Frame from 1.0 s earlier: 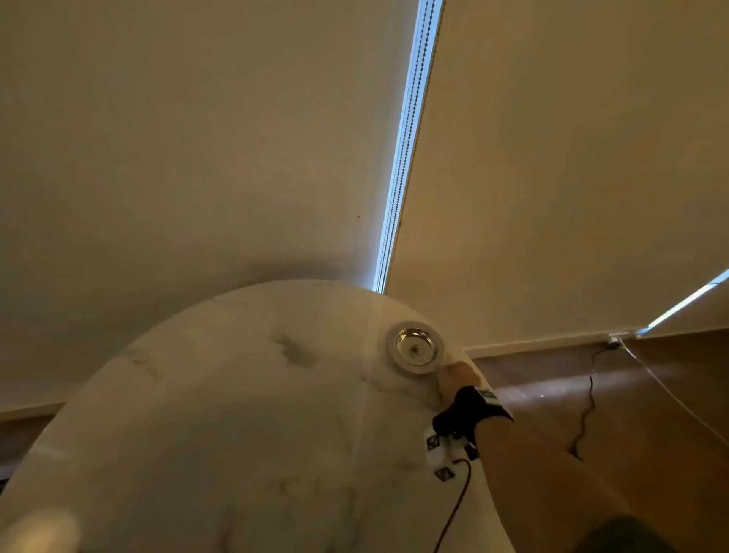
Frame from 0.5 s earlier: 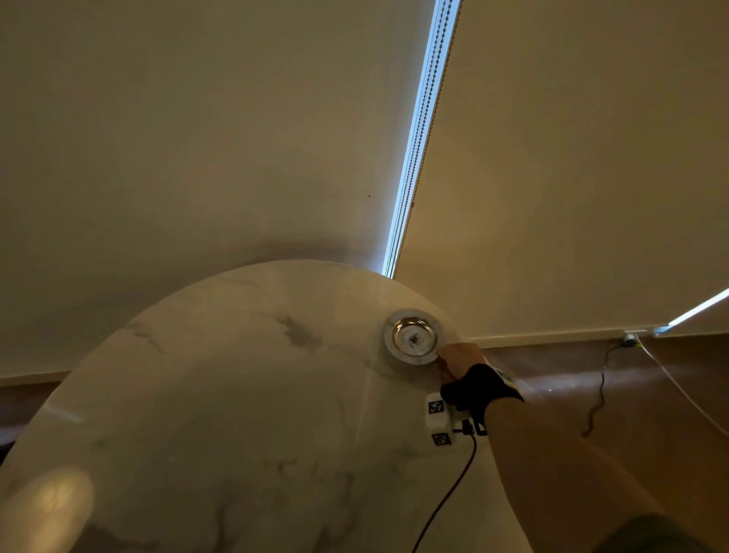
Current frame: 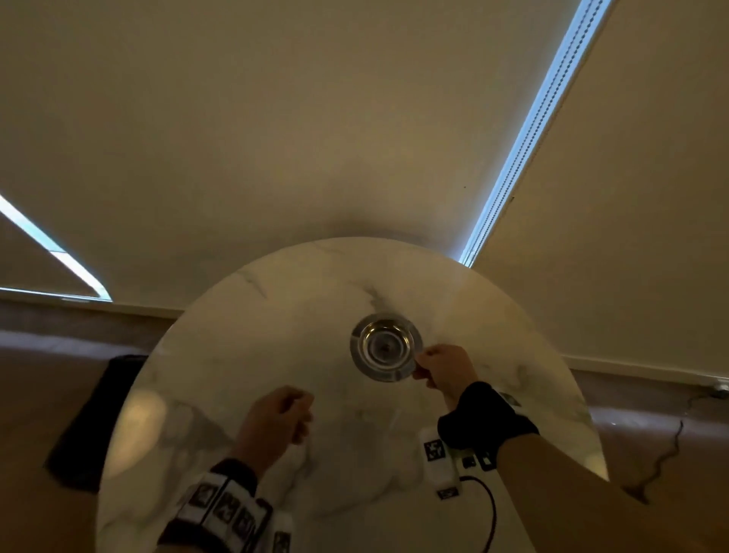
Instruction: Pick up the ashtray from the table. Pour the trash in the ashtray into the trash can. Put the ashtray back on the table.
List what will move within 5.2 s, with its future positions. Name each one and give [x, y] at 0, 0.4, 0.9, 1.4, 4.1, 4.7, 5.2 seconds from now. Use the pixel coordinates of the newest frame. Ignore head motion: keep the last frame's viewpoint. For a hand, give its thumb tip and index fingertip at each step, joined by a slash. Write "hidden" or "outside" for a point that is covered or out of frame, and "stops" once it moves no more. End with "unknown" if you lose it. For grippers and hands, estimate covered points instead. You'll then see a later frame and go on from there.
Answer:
round metal ashtray: [386, 347] [204, 353] [63, 372] hidden hidden [162, 408] [340, 431]
left hand: [308, 399]/[312, 407] [177, 364]/[178, 366] [33, 389]/[37, 388] unknown
right hand: [416, 358]/[415, 365] [238, 357]/[233, 363] [128, 400]/[183, 336] unknown

